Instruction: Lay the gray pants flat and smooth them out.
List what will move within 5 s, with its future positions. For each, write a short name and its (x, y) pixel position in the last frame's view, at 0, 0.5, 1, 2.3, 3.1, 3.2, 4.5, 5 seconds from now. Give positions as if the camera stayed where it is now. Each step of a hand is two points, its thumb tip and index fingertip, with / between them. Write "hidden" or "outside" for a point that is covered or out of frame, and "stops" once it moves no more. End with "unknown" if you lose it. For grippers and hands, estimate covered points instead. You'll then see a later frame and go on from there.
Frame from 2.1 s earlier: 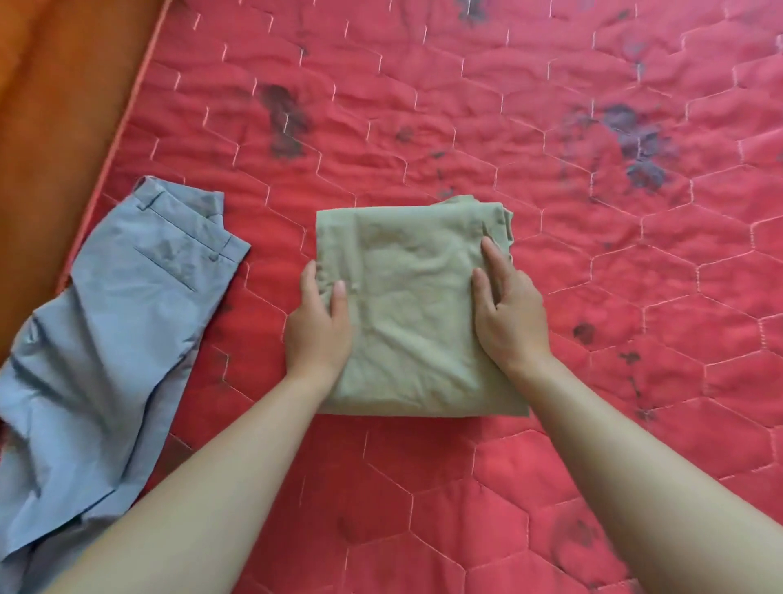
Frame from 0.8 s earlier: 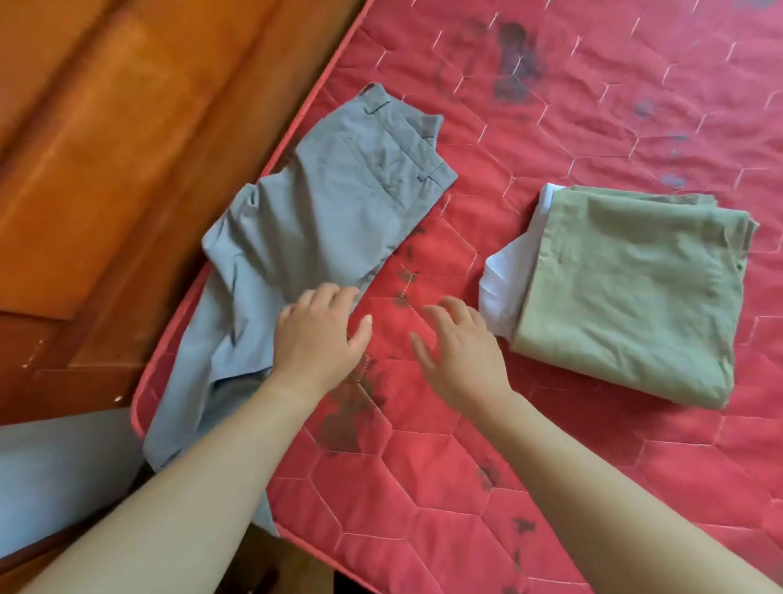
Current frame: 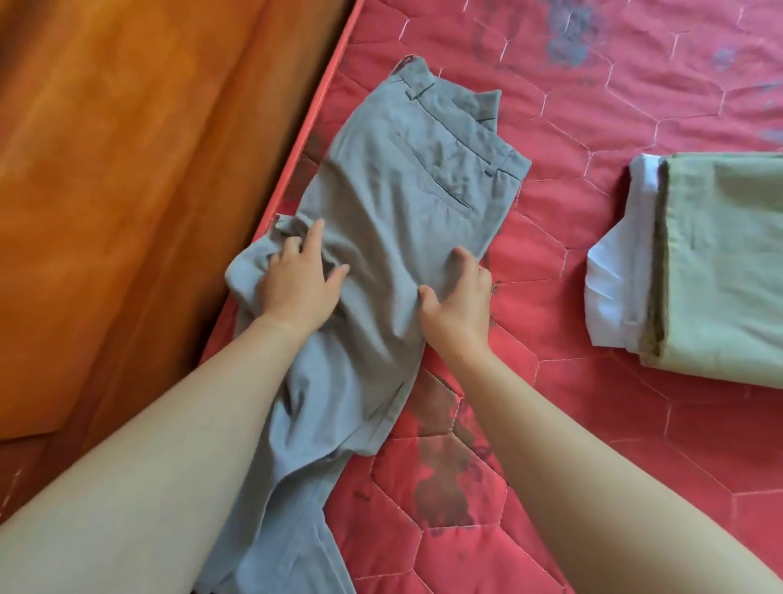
gray pants: (367, 300) (482, 387) (492, 421) (468, 367) (469, 340) (483, 339) hidden hidden
left hand: (344, 265)/(316, 219) (452, 285)/(426, 266) (451, 312)/(438, 263) (432, 255)/(418, 234) (464, 218)/(457, 207) (477, 209)/(466, 194) unknown
right hand: (426, 288)/(455, 249) (573, 338)/(608, 294) (606, 332)/(662, 261) (493, 242)/(517, 215) (579, 216)/(577, 214) (608, 213)/(608, 210) unknown

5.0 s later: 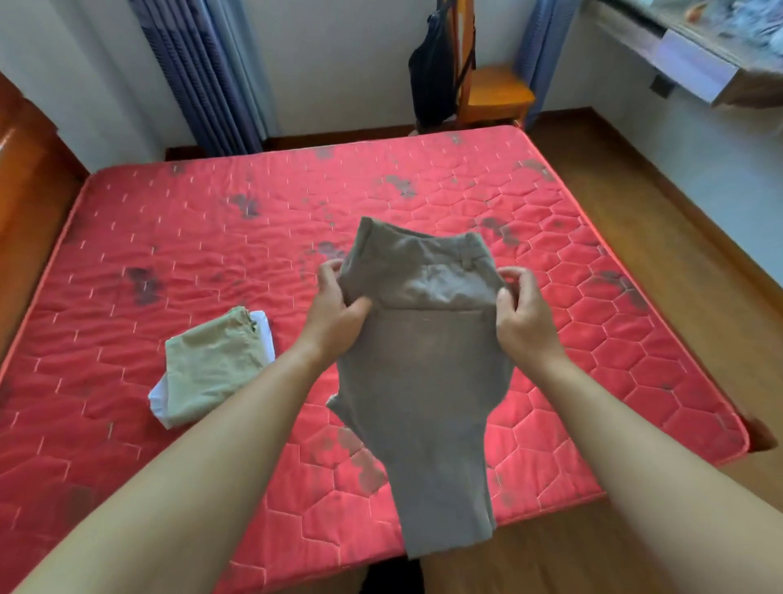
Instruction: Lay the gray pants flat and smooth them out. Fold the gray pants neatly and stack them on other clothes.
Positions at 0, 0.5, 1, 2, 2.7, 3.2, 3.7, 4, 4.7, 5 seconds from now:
gray pants: (428, 380) (410, 328) (407, 370) (416, 414) (412, 378) (409, 367) (403, 355) (406, 352) (402, 340) (401, 334)
left hand: (367, 295)/(351, 266) (385, 271)/(368, 242) (400, 374)/(395, 353) (415, 508)/(392, 476) (398, 404)/(379, 387) (391, 406)/(385, 408) (385, 395)/(376, 413) (400, 406)/(385, 395) (385, 346)/(369, 344) (389, 330)/(388, 327)
right hand: (502, 287)/(494, 272) (432, 258)/(441, 244) (413, 373)/(411, 351) (472, 495)/(477, 461) (442, 392)/(452, 368) (445, 387)/(444, 379) (445, 382)/(450, 393) (447, 398)/(448, 397) (421, 327)/(431, 316) (428, 319)/(433, 314)

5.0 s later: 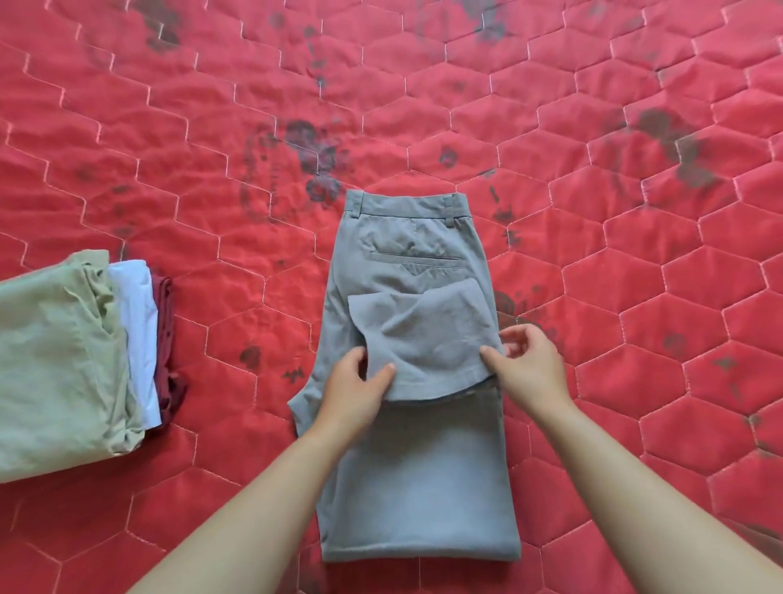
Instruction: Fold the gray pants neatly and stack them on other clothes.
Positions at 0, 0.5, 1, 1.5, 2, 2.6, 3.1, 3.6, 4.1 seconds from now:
gray pants: (416, 374) (416, 371) (413, 378) (413, 378) (413, 414) (415, 500) (416, 416) (409, 405) (407, 410)
left hand: (390, 364)/(389, 356) (373, 369)/(365, 347) (367, 428)/(365, 435) (374, 582)/(365, 550) outside (349, 489)/(348, 469) (401, 399)/(399, 355) (395, 383)/(390, 345) (356, 399)/(330, 359)
right hand: (481, 347)/(496, 336) (453, 342)/(457, 324) (477, 411)/(493, 387) (462, 578)/(469, 535) (482, 590)/(475, 576) (491, 467)/(495, 447) (452, 341)/(455, 315) (425, 378)/(424, 335) (451, 401)/(472, 357)

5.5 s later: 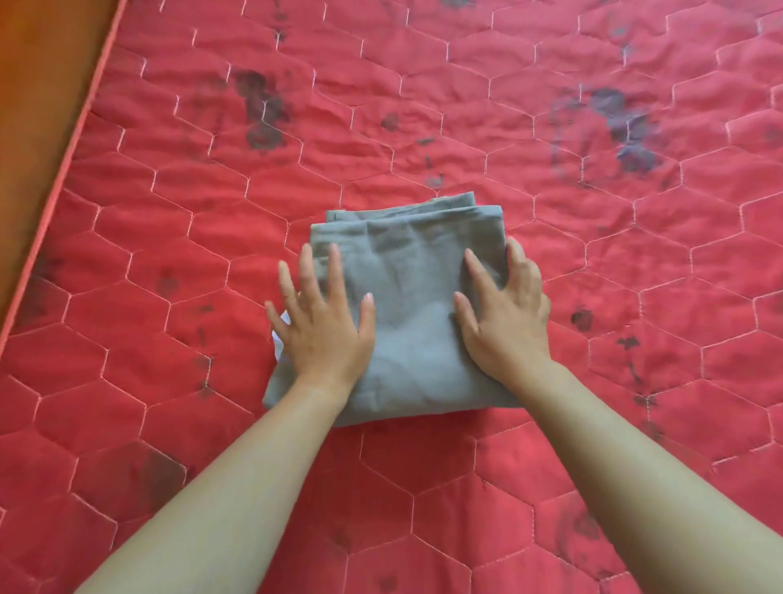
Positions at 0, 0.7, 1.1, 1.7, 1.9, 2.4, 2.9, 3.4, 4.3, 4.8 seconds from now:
khaki pants: (378, 296) (378, 296) (378, 296) (378, 296) (378, 296) (441, 208) (320, 280) (265, 395) outside outside
gray pants: (410, 312) (404, 315) (404, 315) (404, 315) (404, 315) (405, 316) (407, 342) (393, 468) outside outside
stack of folded white and maroon clothes: (279, 337) (279, 337) (279, 337) (279, 337) (279, 337) (288, 344) (323, 249) (262, 368) hidden hidden
left hand: (365, 295)/(331, 245) (384, 299)/(372, 253) (356, 287)/(317, 240) (359, 284)/(320, 238) (364, 285)/(320, 245) (364, 282)/(322, 240) (371, 303)/(326, 259) (336, 437)/(257, 396) outside outside
right hand: (457, 293)/(469, 249) (439, 285)/(457, 232) (442, 286)/(481, 234) (448, 277)/(493, 224) (445, 277)/(486, 228) (441, 278)/(488, 234) (446, 303)/(493, 263) (430, 421)/(476, 352) outside outside

